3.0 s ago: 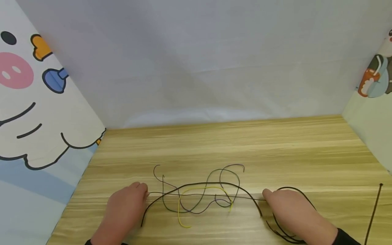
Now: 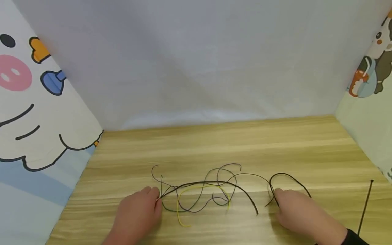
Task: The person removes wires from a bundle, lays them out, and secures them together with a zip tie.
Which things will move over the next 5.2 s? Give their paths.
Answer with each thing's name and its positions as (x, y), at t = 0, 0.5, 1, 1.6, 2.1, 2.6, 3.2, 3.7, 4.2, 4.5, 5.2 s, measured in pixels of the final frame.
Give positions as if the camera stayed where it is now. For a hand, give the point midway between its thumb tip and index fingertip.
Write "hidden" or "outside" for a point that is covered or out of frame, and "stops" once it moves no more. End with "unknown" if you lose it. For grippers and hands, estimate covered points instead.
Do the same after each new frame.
thick black cable: (295, 179) (316, 177) (286, 210) (293, 206) (268, 226) (253, 225) (244, 218) (238, 192) (206, 187) stops
left hand: (158, 196) (166, 198) (168, 198) (170, 200) (176, 202) (221, 208) (211, 203) (174, 191) (144, 191) (147, 198) (167, 192)
right hand: (272, 204) (281, 195) (279, 189) (287, 187) (271, 183) (247, 201) (239, 203) (257, 197) (264, 189) (261, 196) (250, 191)

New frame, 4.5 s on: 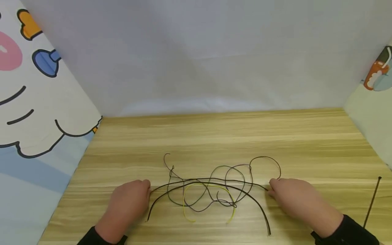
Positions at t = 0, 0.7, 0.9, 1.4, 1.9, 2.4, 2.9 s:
bunch of black, yellow and green wires: (209, 188) (209, 188) (212, 185) (207, 184) (210, 178) (214, 175) (215, 176)
left hand: (149, 189) (169, 183) (194, 183) (195, 183) (183, 180) stops
right hand: (265, 190) (254, 185) (224, 184) (213, 185) (232, 180) (246, 178) (256, 180)

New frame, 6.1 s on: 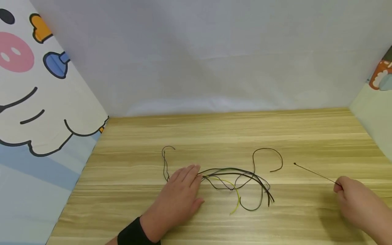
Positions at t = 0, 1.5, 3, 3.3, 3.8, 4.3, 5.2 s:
bunch of black, yellow and green wires: (220, 174) (220, 174) (220, 174) (220, 174) (204, 172) (202, 175) (199, 176)
black zip tie: hidden (213, 179) (187, 219) (181, 218) (180, 212) (190, 201) (199, 187)
left hand: (200, 184) (196, 192) (186, 225) (165, 241) (166, 241) (191, 209) (188, 216)

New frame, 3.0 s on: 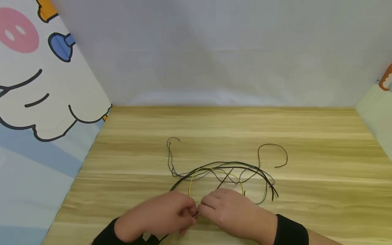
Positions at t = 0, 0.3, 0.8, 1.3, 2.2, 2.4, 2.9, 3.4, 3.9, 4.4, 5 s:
bunch of black, yellow and green wires: (220, 167) (220, 167) (211, 167) (210, 170) stops
black zip tie: (197, 212) (191, 211) (189, 204) (199, 195) (209, 181) (209, 182) (223, 181) (224, 177) (215, 174) (209, 166) (209, 166)
left hand: (192, 218) (172, 232) (172, 232) (196, 202) (193, 209) (190, 215) (196, 218) (202, 209) (205, 204) (206, 183) (205, 169)
right hand: (201, 204) (203, 193) (211, 164) (212, 165) (219, 155) (218, 149) (221, 147) (216, 144) (217, 141) (209, 145) (205, 158)

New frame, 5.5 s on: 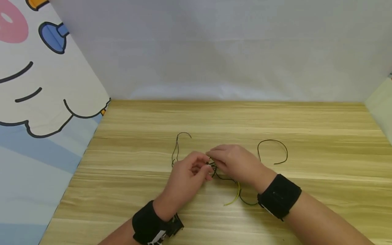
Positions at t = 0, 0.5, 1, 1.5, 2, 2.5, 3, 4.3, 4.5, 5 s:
bunch of black, yellow and green wires: (214, 169) (214, 169) (215, 168) (219, 169) (222, 170) (226, 169) (228, 170) (229, 175) stops
black zip tie: (211, 164) (211, 164) (211, 168) (207, 172) (206, 174) (211, 178) (214, 176) (216, 172) stops
left hand: (207, 162) (207, 162) (208, 163) (204, 166) (207, 163) (210, 165) (212, 163) (217, 162) (216, 164) (213, 164)
right hand: (207, 155) (206, 156) (204, 158) (201, 166) (202, 163) (206, 163) (208, 162) (213, 165) (214, 167) (215, 168)

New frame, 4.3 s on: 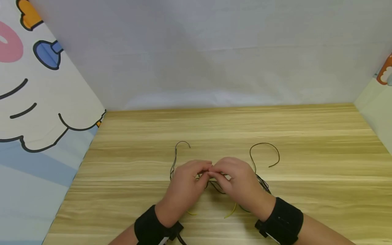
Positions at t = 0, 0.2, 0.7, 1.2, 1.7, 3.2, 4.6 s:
bunch of black, yellow and green wires: (216, 180) (215, 181) (214, 182) (214, 180) (211, 178) (208, 184) (214, 174)
black zip tie: (209, 177) (210, 176) (210, 177) (209, 177) (209, 175) (209, 185) (209, 160)
left hand: (210, 168) (210, 170) (207, 169) (207, 170) (204, 171) (202, 175) (201, 174)
right hand: (205, 170) (207, 172) (208, 174) (207, 172) (208, 175) (203, 177) (210, 149)

